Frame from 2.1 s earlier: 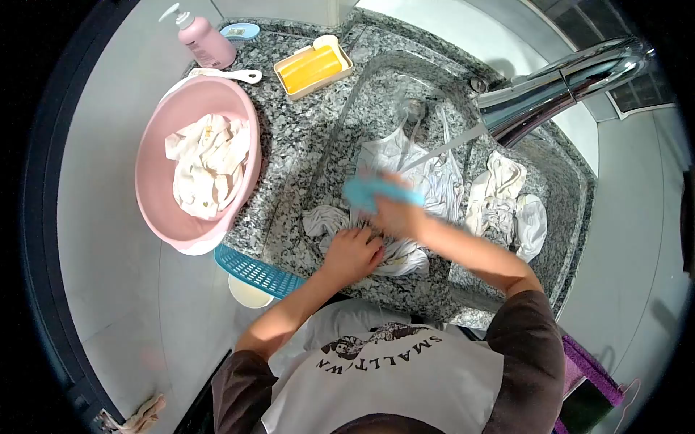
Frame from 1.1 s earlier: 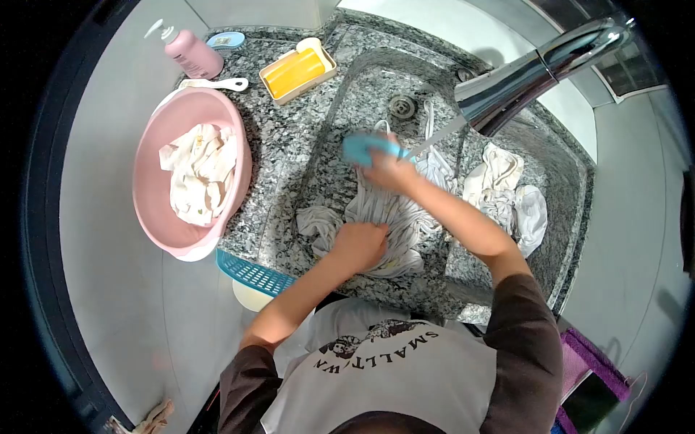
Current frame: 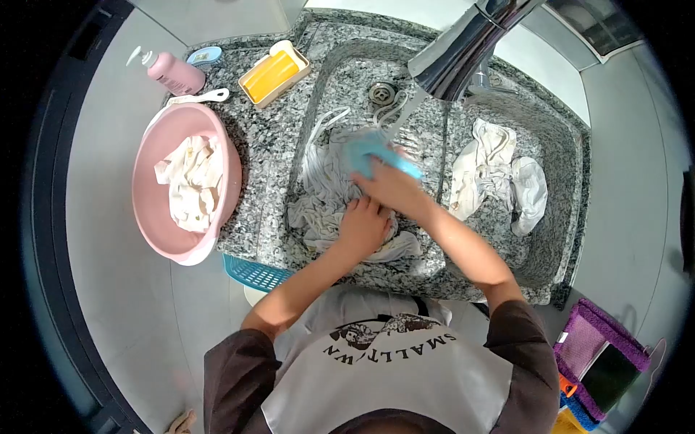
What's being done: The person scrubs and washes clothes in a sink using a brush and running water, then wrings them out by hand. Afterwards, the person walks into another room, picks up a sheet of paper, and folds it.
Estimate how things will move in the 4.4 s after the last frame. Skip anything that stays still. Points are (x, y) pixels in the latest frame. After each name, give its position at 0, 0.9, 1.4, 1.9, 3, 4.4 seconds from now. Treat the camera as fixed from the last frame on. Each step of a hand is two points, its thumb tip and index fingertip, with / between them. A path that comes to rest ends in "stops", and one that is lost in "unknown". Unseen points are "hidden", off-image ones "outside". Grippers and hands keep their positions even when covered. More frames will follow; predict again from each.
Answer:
blue scrub brush: (380, 156) (394, 100) (482, 216) (479, 216) (490, 234) (490, 234)
pale grey-white camisole: (342, 201) (348, 199) (372, 206) (370, 180) (356, 152) (377, 198)
left hand: (386, 224)/(382, 204) (377, 233)/(366, 224) (386, 148)/(382, 139) (400, 255)/(408, 231) (266, 47)/(273, 36) (325, 234)/(330, 216)
right hand: (364, 174)/(377, 148) (375, 116)/(386, 99) (472, 224)/(486, 218) (467, 225)/(473, 226) (427, 162)/(407, 157) (413, 222)/(414, 215)

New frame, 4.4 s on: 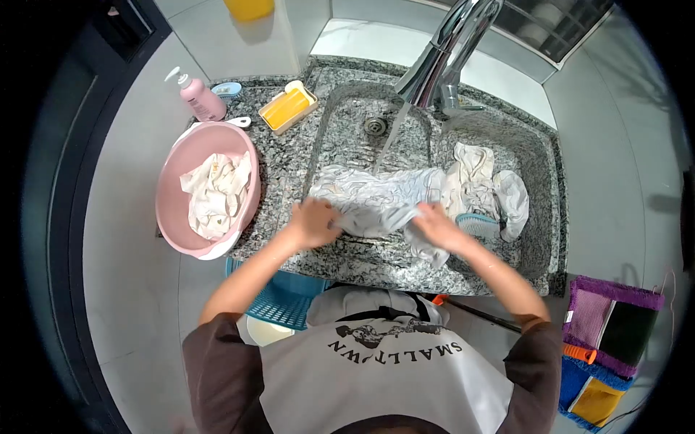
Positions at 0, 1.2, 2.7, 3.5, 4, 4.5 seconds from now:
blue scrub brush: (478, 225) (471, 218) (476, 184) (386, 146) (384, 132) (387, 144)
pale grey-white camisole: (378, 201) (381, 172) (390, 157) (368, 161) (368, 174) (354, 163)
left hand: (335, 233)/(339, 219) (376, 204)/(388, 188) (371, 212)/(374, 195) (357, 217)/(365, 208) (362, 182)/(357, 162) (346, 212)/(324, 185)
right hand: (409, 217)/(409, 216) (475, 204)/(482, 198) (458, 187)/(473, 173) (373, 165)/(378, 145) (370, 144)/(379, 132) (376, 155)/(383, 134)

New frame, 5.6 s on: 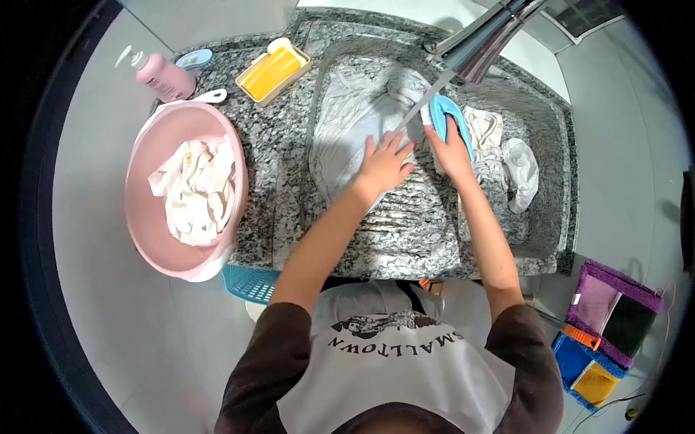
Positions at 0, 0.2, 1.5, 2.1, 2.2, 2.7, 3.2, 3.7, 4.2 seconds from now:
blue scrub brush: (447, 124) (477, 141) (439, 97) (401, 122) (400, 156) (387, 114) (386, 83) (458, 122) (378, 133)
pale grey-white camisole: (361, 130) (371, 129) (356, 147) (370, 157) (367, 142) (359, 163) (359, 157) (368, 170) (383, 179)
left hand: (402, 166)/(405, 146) (364, 194)/(365, 184) (417, 167)/(408, 165) (406, 260)/(393, 254) (409, 216)/(404, 194) (385, 228)/(380, 220) (394, 228)/(388, 214) (431, 169)/(427, 142) (379, 209)/(370, 198)
right hand: (427, 129)/(447, 112) (458, 143)/(475, 130) (417, 107)/(430, 91) (391, 147)/(392, 124) (389, 166)/(390, 142) (376, 135)/(380, 115) (372, 103)/(380, 85) (441, 131)/(449, 114) (368, 148)/(367, 126)

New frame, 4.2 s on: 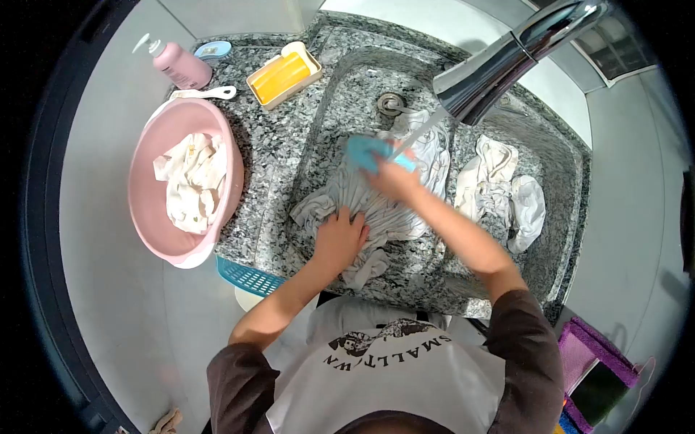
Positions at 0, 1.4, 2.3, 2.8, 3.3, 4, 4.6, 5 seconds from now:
blue scrub brush: (378, 154) (420, 101) (461, 239) (472, 247) stops
pale grey-white camisole: (375, 201) (374, 203) (384, 169) (397, 153) (362, 181) (365, 207) (367, 205) (360, 217)
left hand: (365, 230)/(358, 218) (347, 257)/(338, 243) (383, 179)/(367, 155) (412, 112)/(395, 85) (335, 215)/(323, 186) (323, 241)/(315, 234) (337, 256)/(343, 232) (338, 243)/(340, 225)
right hand: (367, 167)/(370, 143) (404, 118)/(416, 100) (455, 250)/(464, 247) (413, 216)/(385, 229) (400, 155)/(376, 140) (398, 182)/(379, 183) (369, 134)/(376, 128) (371, 189)/(366, 183)

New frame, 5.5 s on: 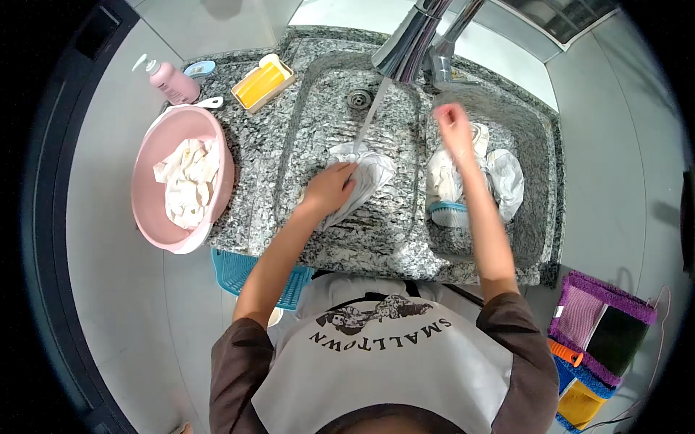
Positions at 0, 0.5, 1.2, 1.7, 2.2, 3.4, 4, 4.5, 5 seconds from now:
pale grey-white camisole: (362, 177) (358, 164) (353, 171) (347, 171) (360, 189) (362, 190) (356, 160) (355, 153) (363, 156)
left hand: (356, 182)/(354, 167) (356, 193)/(349, 164) (354, 192)/(338, 164) (351, 173)/(336, 138) (356, 201)/(353, 172) (346, 205)/(330, 194) (344, 152)/(341, 133) (343, 158)/(332, 125) (331, 175)/(333, 125)
right hand: (435, 111)/(439, 113) (388, 167)/(363, 134) (383, 177)/(367, 148) (364, 189)/(359, 146) (363, 204)/(364, 166) (382, 207)/(380, 174) (377, 158)/(361, 153) (348, 170)/(343, 152) (363, 178)/(349, 159)

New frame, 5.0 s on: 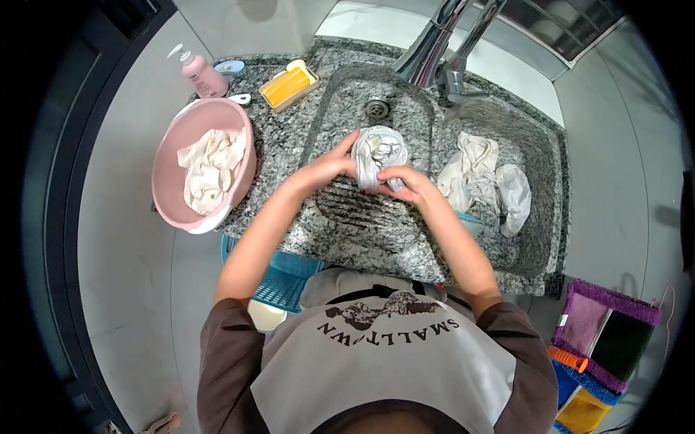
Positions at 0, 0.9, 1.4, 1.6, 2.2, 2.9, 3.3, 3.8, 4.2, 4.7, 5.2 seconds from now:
pale grey-white camisole: (380, 155) (371, 182) (381, 161) (388, 145) (363, 162) (391, 156) (392, 160) (383, 173) (354, 161) (358, 153) (366, 128)
left hand: (350, 169)/(354, 125) (367, 161)/(382, 150) (373, 150)/(390, 138) (377, 131)/(390, 120) (337, 167)/(350, 162) (361, 166)/(397, 176) (372, 144)/(413, 130) (369, 148)/(386, 134) (339, 151)/(352, 137) (346, 158)/(350, 136) (358, 164)/(357, 113)
right hand: (379, 175)/(366, 158) (372, 187)/(367, 173) (374, 169)/(372, 154) (383, 153)/(375, 133) (356, 180)/(360, 165) (408, 161)/(378, 171) (417, 165)/(368, 180) (403, 218)/(357, 196) (347, 174)/(348, 174) (345, 161)/(353, 168) (405, 117)/(366, 146)

